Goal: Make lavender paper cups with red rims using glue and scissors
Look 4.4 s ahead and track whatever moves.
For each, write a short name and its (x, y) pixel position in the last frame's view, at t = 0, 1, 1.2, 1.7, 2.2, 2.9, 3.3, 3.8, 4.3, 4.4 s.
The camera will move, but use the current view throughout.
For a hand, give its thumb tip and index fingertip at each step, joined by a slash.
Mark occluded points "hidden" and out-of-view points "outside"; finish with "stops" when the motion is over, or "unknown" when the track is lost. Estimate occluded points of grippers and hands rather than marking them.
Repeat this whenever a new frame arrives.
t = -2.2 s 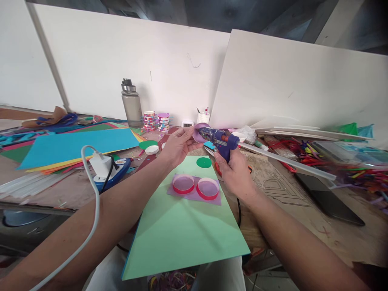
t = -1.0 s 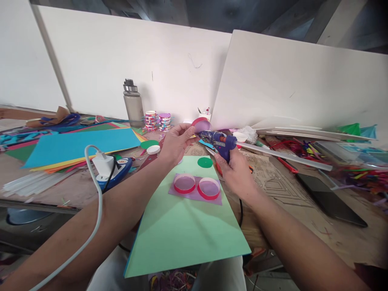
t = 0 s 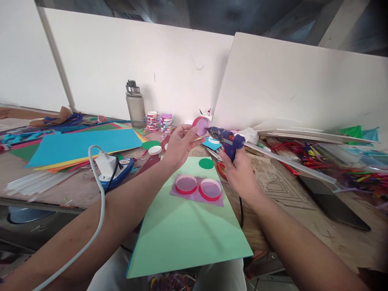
lavender paper cup with red rim: (201, 126) (200, 128) (202, 131) (200, 128) (202, 134) (201, 131) (199, 132) (197, 133) (198, 133) (200, 134)
left hand: (201, 127)/(194, 131) (204, 133)/(199, 122) (205, 133)/(202, 126) (206, 136)/(199, 123) (208, 143)/(202, 125) (203, 134)/(201, 125) (202, 131)/(202, 124) (193, 127)/(193, 127) (194, 128)/(196, 127) (195, 128)/(197, 128)
right hand: (222, 151)/(222, 146) (220, 153)/(219, 145) (221, 152)/(221, 146) (220, 152)/(220, 147) (219, 152)/(219, 149) (217, 153)/(218, 152) (217, 153)/(217, 152) (219, 153)/(219, 151) stops

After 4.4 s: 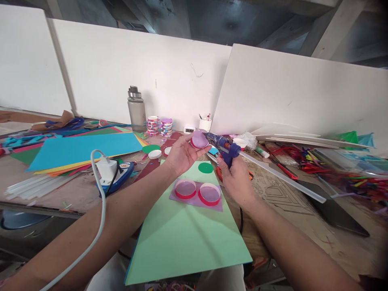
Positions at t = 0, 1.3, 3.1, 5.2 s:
lavender paper cup with red rim: (199, 139) (198, 139) (167, 126) (177, 120)
blue hot glue gun: (226, 145) (222, 148) hidden (259, 170)
left hand: (194, 133)/(197, 133) (194, 134)/(196, 133) (159, 120)/(168, 118) (166, 116)/(169, 114)

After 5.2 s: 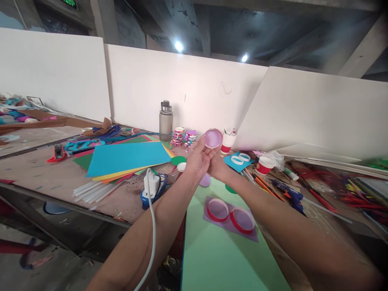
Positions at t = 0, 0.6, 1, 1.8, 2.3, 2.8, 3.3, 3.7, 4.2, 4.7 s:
lavender paper cup with red rim: (213, 138) (206, 133) (203, 132) (221, 151) (224, 156) (227, 158) (227, 158) (229, 159) (219, 155) (220, 157)
white paper cup bottom: (181, 167) hidden hidden (238, 165) (243, 162) (241, 164) (240, 159) (239, 161) (238, 163) (227, 187)
left hand: (204, 134)/(205, 132) (195, 132)/(198, 128) (194, 131)/(196, 128) (217, 146)/(216, 148) (220, 149)/(221, 151) (224, 152)/(224, 151) (225, 152)/(227, 152) (230, 154)/(231, 153) (217, 149)/(219, 149) (216, 150)/(220, 150)

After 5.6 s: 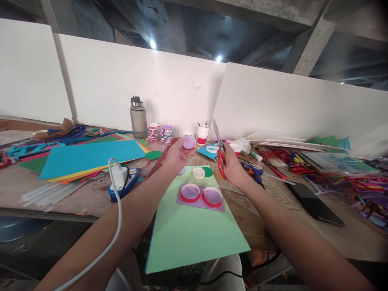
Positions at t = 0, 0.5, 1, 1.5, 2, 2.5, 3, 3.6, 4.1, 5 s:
red-handled scissors: (220, 154) (208, 163) (208, 162) (210, 161) stops
left hand: (184, 138)/(187, 138) (185, 135)/(185, 132) (189, 138)/(187, 131) (187, 137)/(188, 133) (188, 137)/(191, 138) (188, 136)/(193, 142) (183, 133)/(194, 139) (184, 133)/(195, 142) (179, 133)/(192, 142) (174, 128)/(191, 139)
right hand: (221, 159)/(219, 143) (210, 166)/(209, 158) (211, 166)/(209, 160) (213, 165)/(211, 158) (214, 164)/(213, 155) stops

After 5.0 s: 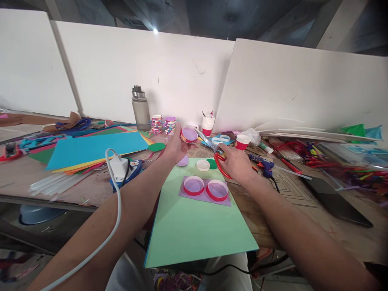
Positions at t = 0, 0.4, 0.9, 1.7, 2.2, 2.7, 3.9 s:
left hand: (175, 117)/(193, 128) (184, 122)/(199, 132) (181, 121)/(194, 132) (179, 119)/(197, 135) (184, 119)/(196, 134) (182, 121)/(195, 132) (179, 119)/(199, 136)

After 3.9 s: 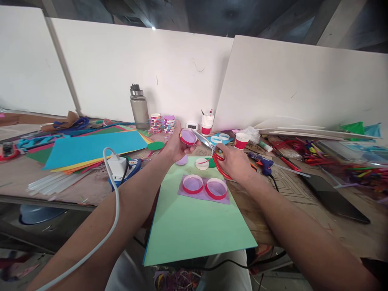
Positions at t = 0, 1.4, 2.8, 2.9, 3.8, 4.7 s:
lavender paper cup with red rim: (189, 137) (189, 138) (183, 128) (185, 127) (210, 140) (185, 129)
red-handled scissors: (214, 150) (214, 151) (219, 154) (221, 161) (230, 170) (230, 170)
left hand: (177, 117)/(198, 134) (183, 121)/(197, 135) (188, 124)/(184, 119) (190, 127)/(185, 119) (213, 146)/(214, 134) (182, 122)/(186, 121)
right hand: (221, 156)/(217, 148) (219, 156)/(217, 147) (221, 156)/(220, 150) (222, 159)/(223, 152) (213, 147)/(212, 150) (209, 160)/(206, 168)

